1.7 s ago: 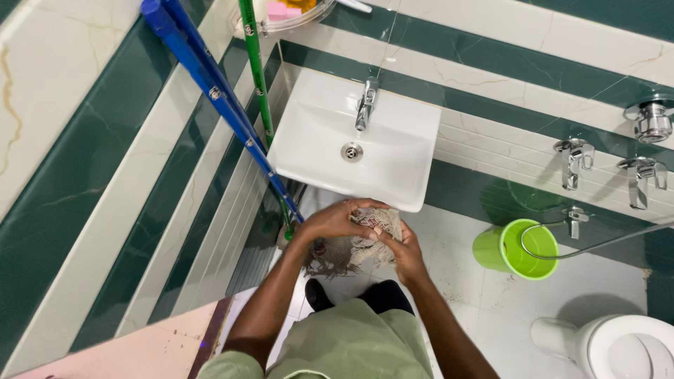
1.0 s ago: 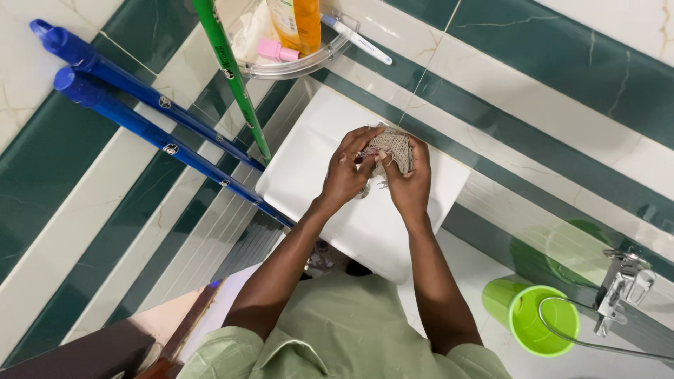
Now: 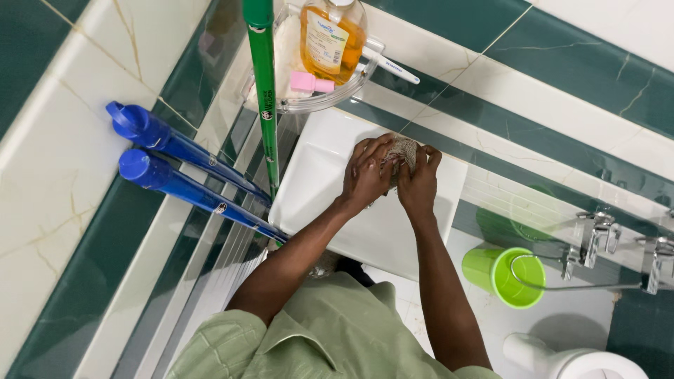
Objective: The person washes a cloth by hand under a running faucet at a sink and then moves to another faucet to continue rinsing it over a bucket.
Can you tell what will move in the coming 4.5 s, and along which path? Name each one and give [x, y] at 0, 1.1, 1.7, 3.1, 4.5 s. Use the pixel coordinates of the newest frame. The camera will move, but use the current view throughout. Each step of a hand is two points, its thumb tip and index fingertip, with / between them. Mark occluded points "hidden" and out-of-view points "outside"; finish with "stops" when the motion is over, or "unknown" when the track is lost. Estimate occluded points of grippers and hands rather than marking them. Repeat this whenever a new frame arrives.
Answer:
beige woven cloth: [401, 154] [391, 186] [392, 177] [399, 169] [393, 188]
left hand: [392, 161]/[393, 141] [381, 190]/[389, 164] [381, 174]/[392, 154] [391, 197]/[402, 149] [380, 187]/[393, 168]
right hand: [405, 161]/[415, 144] [401, 195]/[401, 163] [399, 183]/[401, 155] [401, 175]/[407, 149] [393, 197]/[401, 171]

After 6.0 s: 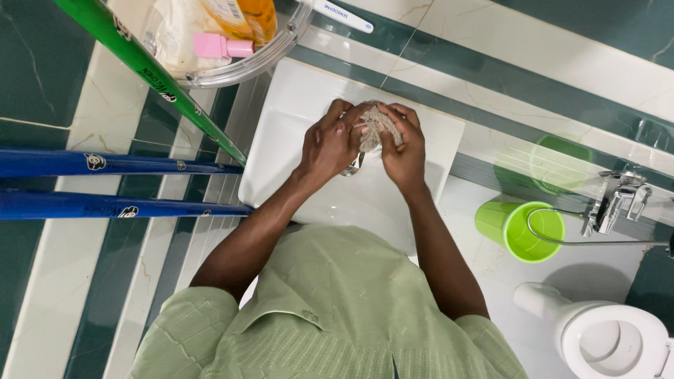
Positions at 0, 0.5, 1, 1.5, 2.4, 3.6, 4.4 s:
beige woven cloth: [376, 127] [378, 134] [380, 123] [378, 137] [387, 107] [371, 145] [373, 144]
left hand: [361, 130]/[370, 104] [365, 139]/[370, 113] [368, 125]/[369, 102] [368, 138]/[372, 112] [377, 109]/[379, 81] [366, 148]/[368, 121] [370, 146]/[364, 123]
right hand: [385, 131]/[380, 104] [384, 140]/[383, 116] [386, 123]/[382, 103] [387, 136]/[384, 116] [394, 108]/[392, 86] [384, 146]/[386, 130] [389, 143]/[390, 129]

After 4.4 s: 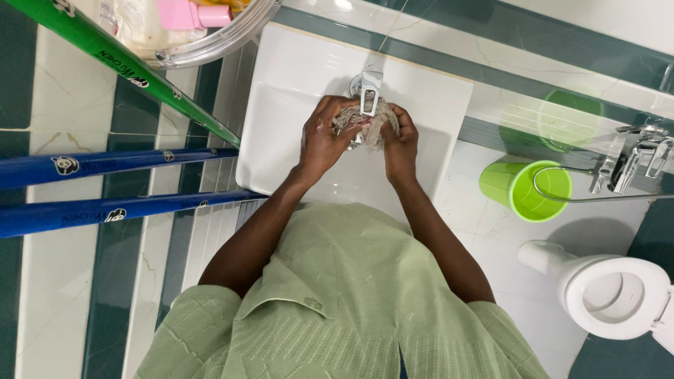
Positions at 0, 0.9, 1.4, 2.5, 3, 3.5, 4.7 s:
beige woven cloth: [368, 123] [358, 134] [363, 140] [308, 186] [363, 199] [388, 199] [434, 111]
left hand: [364, 126]/[355, 102] [345, 136]/[342, 119] [359, 143]/[350, 124] [310, 185]/[295, 176] [358, 192]/[346, 178] [382, 195]/[375, 176] [433, 112]/[432, 89]
right hand: [384, 120]/[384, 106] [360, 147]/[371, 123] [375, 143]/[380, 128] [324, 183]/[316, 172] [371, 212]/[369, 184] [391, 208]/[391, 188] [444, 117]/[455, 103]

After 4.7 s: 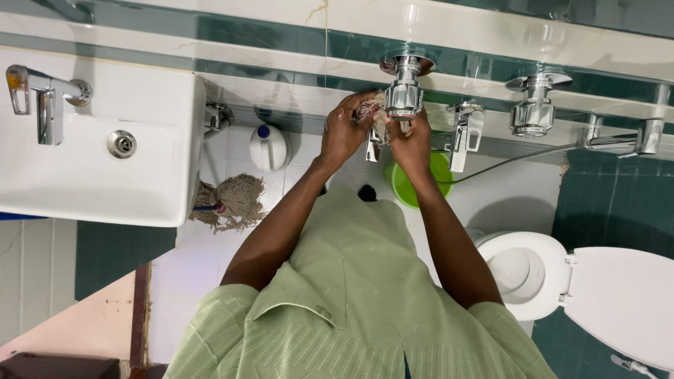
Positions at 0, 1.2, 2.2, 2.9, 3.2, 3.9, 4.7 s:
beige woven cloth: [375, 114] [359, 111] [376, 134] [361, 116] [362, 134] [364, 151] [364, 146]
left hand: [374, 115]/[371, 93] [359, 114]/[353, 97] [368, 141]/[369, 115] [367, 117]/[363, 94] [356, 135]/[350, 121] [356, 158]/[353, 142] [356, 149]/[351, 135]
right hand: [384, 119]/[393, 106] [375, 120]/[382, 100] [381, 139]/[388, 121] [377, 116]/[380, 107] [369, 139]/[373, 119] [370, 158]/[376, 140] [369, 151]/[375, 134]

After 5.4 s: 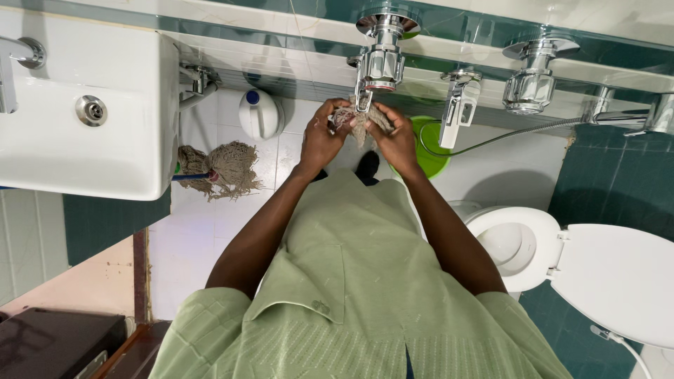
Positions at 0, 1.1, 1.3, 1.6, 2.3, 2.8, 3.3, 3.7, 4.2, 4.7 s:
beige woven cloth: [360, 120] [347, 86] [354, 90] [381, 132] [393, 105] [396, 87] [383, 60] [399, 75] [385, 63] [375, 56]
left hand: [353, 124]/[347, 107] [351, 86]/[346, 70] [354, 90]/[348, 75] [361, 145]/[362, 117] [362, 118]/[374, 84] [371, 100]/[378, 60] [367, 66]/[352, 45] [381, 80]/[373, 54] [365, 66]/[352, 53] [357, 65]/[348, 51]
right hand: [367, 125]/[373, 107] [370, 95]/[382, 73] [373, 99]/[382, 77] [388, 146]/[397, 124] [401, 116]/[418, 87] [407, 96]/[420, 69] [386, 74]/[394, 38] [406, 78]/[423, 51] [383, 76]/[399, 44] [373, 76]/[376, 40]

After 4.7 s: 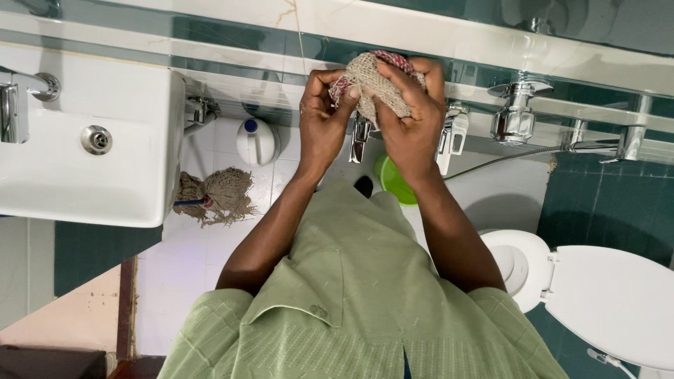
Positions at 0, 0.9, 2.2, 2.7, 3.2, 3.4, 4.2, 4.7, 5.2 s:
beige woven cloth: [375, 82] [377, 75] [402, 84] [375, 124] [351, 111] [348, 102] [402, 170] [496, 140] [522, 123]
left hand: [359, 89]/[350, 78] [362, 84]/[353, 70] [382, 98]/[387, 66] [344, 139]/[361, 121] [338, 122]/[350, 111] [335, 114]/[344, 97] [386, 183]/[394, 156] [482, 150]/[495, 121] [500, 133]/[513, 104]
right hand: [373, 99]/[376, 68] [381, 89]/[386, 59] [406, 88]/[412, 72] [378, 137]/[394, 112] [365, 126]/[377, 94] [359, 115]/[372, 101] [400, 183]/[419, 167] [484, 149]/[516, 138] [513, 131]/[544, 117]

